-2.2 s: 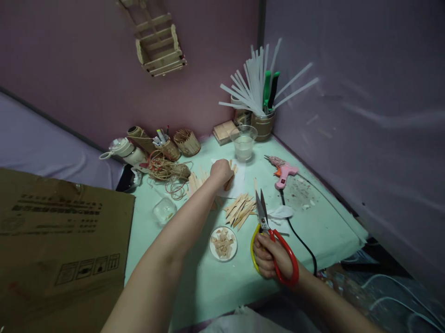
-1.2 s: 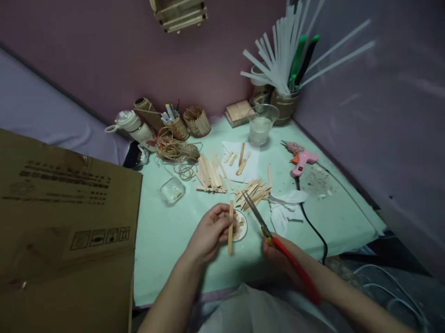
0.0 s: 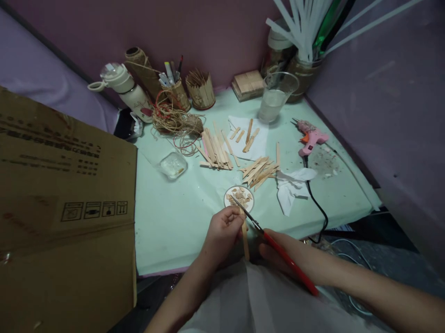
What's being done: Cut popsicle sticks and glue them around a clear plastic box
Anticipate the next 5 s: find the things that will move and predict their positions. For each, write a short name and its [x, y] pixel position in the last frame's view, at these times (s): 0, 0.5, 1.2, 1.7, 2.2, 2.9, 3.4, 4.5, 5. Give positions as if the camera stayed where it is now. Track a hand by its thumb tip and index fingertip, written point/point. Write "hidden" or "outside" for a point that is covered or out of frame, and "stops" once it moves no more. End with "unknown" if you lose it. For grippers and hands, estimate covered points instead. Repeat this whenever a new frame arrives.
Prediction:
scissors with red and yellow handles: [267, 237] [267, 235] [275, 218] [279, 203] [277, 207] [266, 236] hidden hidden [262, 237]
wooden popsicle stick: [245, 235] [246, 237] [231, 220] [247, 228] [241, 227] [241, 231] [243, 231] [242, 234] [243, 236]
left hand: [248, 214]/[245, 221] [249, 216]/[246, 224] [224, 212]/[219, 216] [244, 235]/[240, 232] [247, 225]/[242, 230] [246, 214]/[239, 217] [247, 214]/[242, 219] [248, 216]/[244, 221] [249, 217]/[244, 223]
right hand: [251, 254]/[265, 259] [252, 250]/[264, 254] [254, 233]/[271, 232] [259, 218]/[269, 213] [260, 219]/[269, 222] [253, 248]/[261, 251] unknown

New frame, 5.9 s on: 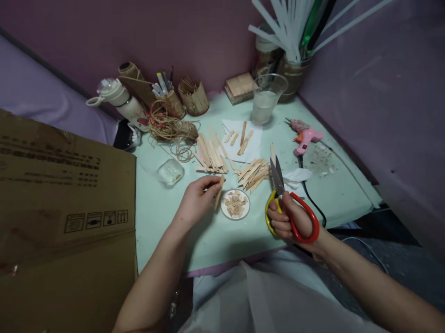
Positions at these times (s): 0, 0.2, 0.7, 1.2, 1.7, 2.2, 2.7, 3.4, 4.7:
scissors with red and yellow handles: [284, 200] [285, 200] [288, 200] [289, 200] [289, 199] [319, 204] [356, 206] [315, 185] [290, 189]
wooden popsicle stick: [219, 193] [240, 165] hidden hidden hidden hidden hidden hidden hidden
crumpled white tissue: [296, 179] [296, 179] [296, 179] [296, 179] [296, 179] [296, 179] [294, 188] [276, 193] [280, 203]
left hand: [222, 185]/[226, 182] [236, 169]/[241, 166] [244, 181]/[250, 179] [257, 212]/[252, 193] [261, 213]/[254, 191] [252, 201]/[252, 206] [285, 202]/[283, 201] [274, 208]/[277, 202] [240, 120]/[241, 119]
right hand: [282, 191]/[275, 210] [287, 188]/[277, 207] [289, 188]/[279, 207] [291, 189]/[279, 207] [291, 189]/[280, 208] [321, 200]/[306, 220] [356, 201]/[335, 219] [314, 183]/[303, 198] [285, 186]/[281, 198]

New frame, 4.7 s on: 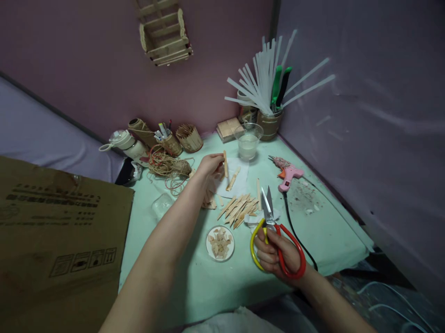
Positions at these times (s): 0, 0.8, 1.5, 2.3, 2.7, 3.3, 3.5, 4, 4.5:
scissors with red and yellow handles: [273, 231] [260, 267] [250, 289] [248, 289] [243, 291] [243, 288] [248, 260] [241, 247] [250, 247]
wooden popsicle stick: [226, 166] [215, 256] [223, 281] [224, 290] [224, 296] [216, 288] [202, 267] [215, 281] [214, 289]
left hand: [228, 160]/[228, 158] [219, 244]/[225, 238] [228, 264]/[224, 265] [225, 265]/[224, 272] [225, 270]/[226, 278] [215, 266]/[214, 271] [197, 260]/[195, 264] [207, 281]/[205, 281] [219, 275]/[218, 276]
right hand: [266, 228]/[265, 241] [246, 293]/[256, 292] [237, 314]/[248, 306] [233, 301]/[243, 311] [225, 302]/[241, 309] [225, 298]/[248, 306] [229, 282]/[245, 279] [225, 270]/[234, 263] [232, 268]/[246, 266]

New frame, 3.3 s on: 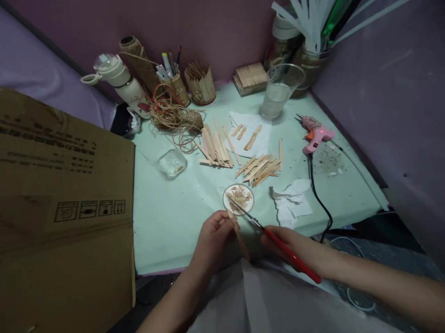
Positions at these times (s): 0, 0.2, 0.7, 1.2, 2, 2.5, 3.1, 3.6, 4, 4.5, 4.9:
scissors with red and yellow handles: [268, 234] [274, 211] [265, 200] [277, 200] [268, 240] [266, 239] [264, 239] [283, 217] [298, 198] [299, 196] [301, 195]
wooden popsicle stick: [238, 235] [225, 217] [237, 229] [238, 235] [245, 236] [243, 236] [244, 239] [235, 240] [222, 200] [230, 181] [235, 169]
left hand: [238, 216]/[235, 221] [221, 210]/[216, 215] [231, 229]/[227, 229] [245, 223]/[241, 225] [247, 218]/[243, 221] [244, 218]/[244, 224] [244, 222]/[245, 228] [238, 218]/[236, 223] [229, 185]/[226, 183] [253, 148]/[255, 149] [249, 140]/[249, 140]
right hand: [252, 242]/[272, 248] [254, 229]/[268, 227] [248, 220]/[256, 214] [257, 218]/[270, 217] [253, 260]/[271, 260] [249, 250]/[259, 258] [245, 249]/[259, 253] unknown

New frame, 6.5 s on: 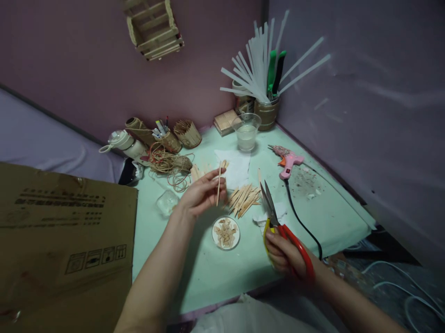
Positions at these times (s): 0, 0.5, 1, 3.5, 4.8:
scissors with red and yellow handles: [278, 228] [258, 257] [253, 273] [251, 257] [243, 271]
wooden popsicle stick: [219, 184] [219, 248] [226, 272] [210, 254] [221, 263]
left hand: [223, 182]/[224, 170] [222, 233]/[225, 235] [225, 249]/[222, 249] [200, 246]/[199, 248] [220, 249]/[221, 251]
right hand: [265, 230]/[279, 251] [245, 274]/[262, 276] [242, 301]/[253, 288] [234, 274]/[253, 276] [227, 292]/[245, 290]

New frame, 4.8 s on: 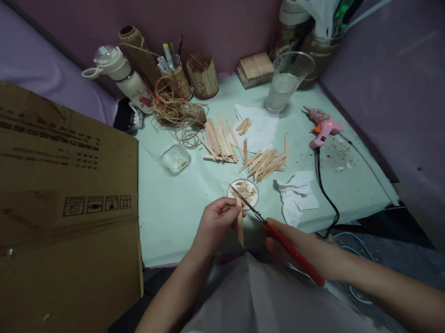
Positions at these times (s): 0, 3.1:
wooden popsicle stick: [240, 220] [242, 235]
left hand: [243, 207]/[242, 209] [246, 216]/[245, 222]
right hand: [255, 246]/[268, 245] [249, 237]/[265, 250]

